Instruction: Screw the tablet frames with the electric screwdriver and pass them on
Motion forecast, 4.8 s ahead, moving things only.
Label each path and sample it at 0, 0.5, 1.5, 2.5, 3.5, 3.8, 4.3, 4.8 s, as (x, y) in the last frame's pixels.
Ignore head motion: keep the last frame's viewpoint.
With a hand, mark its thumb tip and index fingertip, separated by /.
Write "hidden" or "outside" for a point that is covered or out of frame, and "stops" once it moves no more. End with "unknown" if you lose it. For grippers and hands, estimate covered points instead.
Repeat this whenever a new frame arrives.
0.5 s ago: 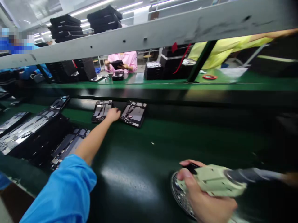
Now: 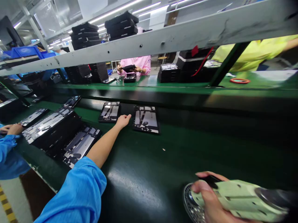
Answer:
pale green electric screwdriver: (242, 199) (238, 197) (227, 187) (241, 193) (236, 195) (242, 218) (194, 207) (191, 210)
open black tablet frame: (146, 119) (145, 120) (151, 196) (153, 180) (154, 169) (153, 169) (152, 167) (152, 167)
left hand: (135, 118)/(133, 118) (137, 117)/(136, 117) (136, 216)/(137, 213) (143, 214)/(150, 214) (146, 200)/(155, 200) (148, 202)/(155, 201) (146, 201)/(156, 202) (145, 201)/(155, 201)
right hand: (199, 178)/(203, 175) (198, 175)/(207, 176) (195, 176)/(200, 169) (203, 180)/(206, 176) (201, 179)/(205, 176) (194, 192)/(201, 185) (159, 191)/(163, 183) (161, 193)/(165, 185)

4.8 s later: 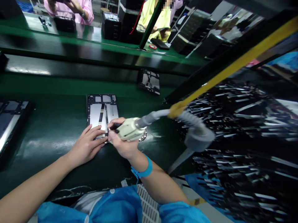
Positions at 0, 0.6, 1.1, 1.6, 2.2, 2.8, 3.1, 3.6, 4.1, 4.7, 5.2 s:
pale green electric screwdriver: (130, 129) (152, 111) (159, 114) (126, 125) (124, 125) (161, 119) (163, 123) (166, 119) (167, 115) (161, 115) (163, 114)
open black tablet frame: (103, 116) (104, 118) (106, 117) (104, 115) (104, 114) (78, 74) stops
open black tablet frame: (149, 81) (149, 81) (149, 81) (149, 81) (149, 81) (149, 81) (149, 81) (140, 77) (112, 152) (114, 149) (110, 143)
left hand: (101, 143)/(108, 139) (101, 142)/(108, 138) (105, 145)/(108, 134) (105, 144)/(109, 134) (103, 140)/(108, 134) (109, 84)/(107, 80) (121, 77)/(117, 76) (106, 79)/(103, 77) (84, 144)/(85, 134) (104, 157)/(107, 152) (101, 172)/(108, 168)
right hand: (111, 130)/(114, 123) (135, 111)/(136, 109) (136, 112)/(140, 109) (105, 128)/(108, 121) (106, 128)/(107, 122) (146, 118)/(147, 115) (149, 120)/(151, 115) (148, 117)/(149, 113) (147, 114)/(148, 113) (144, 115)/(145, 111) (144, 115)/(145, 112)

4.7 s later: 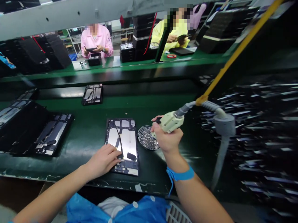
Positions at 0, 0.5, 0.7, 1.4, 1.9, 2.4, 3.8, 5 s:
pale green electric screwdriver: (170, 122) (171, 121) (171, 122) (162, 118) (162, 117) (142, 126) (162, 115) (133, 128)
open black tablet frame: (122, 146) (122, 144) (122, 144) (120, 126) (120, 125) (116, 121) (117, 120) (109, 119)
left hand: (119, 159)/(122, 155) (117, 172)/(122, 169) (116, 172)/(123, 170) (119, 150)/(123, 148) (119, 149)/(123, 147) (120, 145)/(124, 142) (119, 145)/(123, 143) (120, 147)/(122, 139)
right hand: (153, 122)/(154, 119) (152, 122)/(154, 120) (153, 123)/(153, 120) (147, 118)/(148, 115) (146, 118)/(149, 115) (124, 129)/(128, 123) (148, 116)/(150, 114) (116, 130)/(120, 124)

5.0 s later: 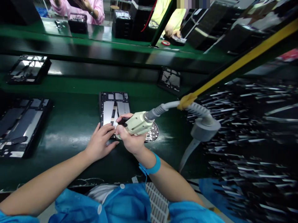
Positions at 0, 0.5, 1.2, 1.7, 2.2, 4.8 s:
pale green electric screwdriver: (139, 123) (132, 126) (155, 111) (157, 109) (177, 111) hidden
open black tablet frame: (115, 115) (120, 111) (109, 72) (64, 71) stops
open black tablet frame: (22, 127) (22, 127) (22, 127) (22, 127) (22, 126) (117, 134)
left hand: (115, 140)/(117, 132) (116, 139)/(119, 131) (106, 90)/(104, 83) (99, 109)/(98, 105) (16, 145)/(19, 138) (100, 141)/(97, 133)
right hand: (118, 126)/(121, 118) (115, 128)/(117, 123) (141, 112)/(142, 107) (145, 110)/(143, 105) (161, 112)/(159, 110) unknown

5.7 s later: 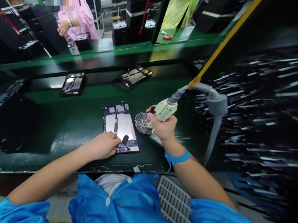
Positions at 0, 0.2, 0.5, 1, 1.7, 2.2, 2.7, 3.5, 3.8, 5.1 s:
pale green electric screwdriver: (165, 110) (165, 109) (163, 111) (166, 101) (160, 108) (161, 108) (149, 120) (164, 114) (167, 108) (141, 123)
open black tablet frame: (120, 128) (122, 126) (126, 127) (121, 119) (118, 108) (117, 108) (109, 107) (116, 107) (116, 107) (105, 106)
left hand: (115, 145)/(118, 146) (120, 150)/(123, 149) (122, 153)/(126, 150) (119, 144)/(123, 141) (118, 136)/(122, 133) (118, 136)/(122, 133) (119, 135)/(123, 132) (118, 135)/(123, 132) (118, 135)/(123, 132) (121, 136)/(123, 129)
right hand: (148, 113)/(149, 113) (149, 113)/(150, 111) (148, 114)/(149, 111) (145, 105)/(147, 102) (141, 108)/(143, 105) (141, 108)/(143, 106) (123, 120)/(126, 112) (137, 112)/(139, 107) (147, 106)/(151, 103) (116, 122)/(119, 116)

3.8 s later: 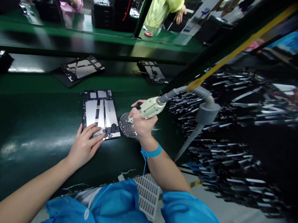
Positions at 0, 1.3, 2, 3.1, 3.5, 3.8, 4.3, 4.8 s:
pale green electric screwdriver: (150, 108) (101, 128) (145, 116) (147, 103) (150, 105) (145, 107) (163, 113) (155, 107)
open black tablet frame: (101, 115) (84, 114) (94, 86) (71, 61) stops
open black tablet frame: (81, 70) (81, 70) (81, 70) (47, 69) (29, 64) (23, 80) (89, 147) (104, 163)
left hand: (100, 140)/(105, 135) (102, 140)/(105, 131) (94, 109)/(94, 102) (34, 70)/(30, 70) (13, 63)/(14, 66) (8, 87)/(6, 82) (66, 138)/(65, 128) (77, 167)/(76, 144)
right hand: (134, 107)/(137, 104) (98, 129)/(102, 120) (116, 120)/(120, 113) (123, 113)/(125, 109) (124, 108)/(126, 105) (121, 107)/(122, 104) (129, 112)/(146, 98) (101, 162)/(104, 145)

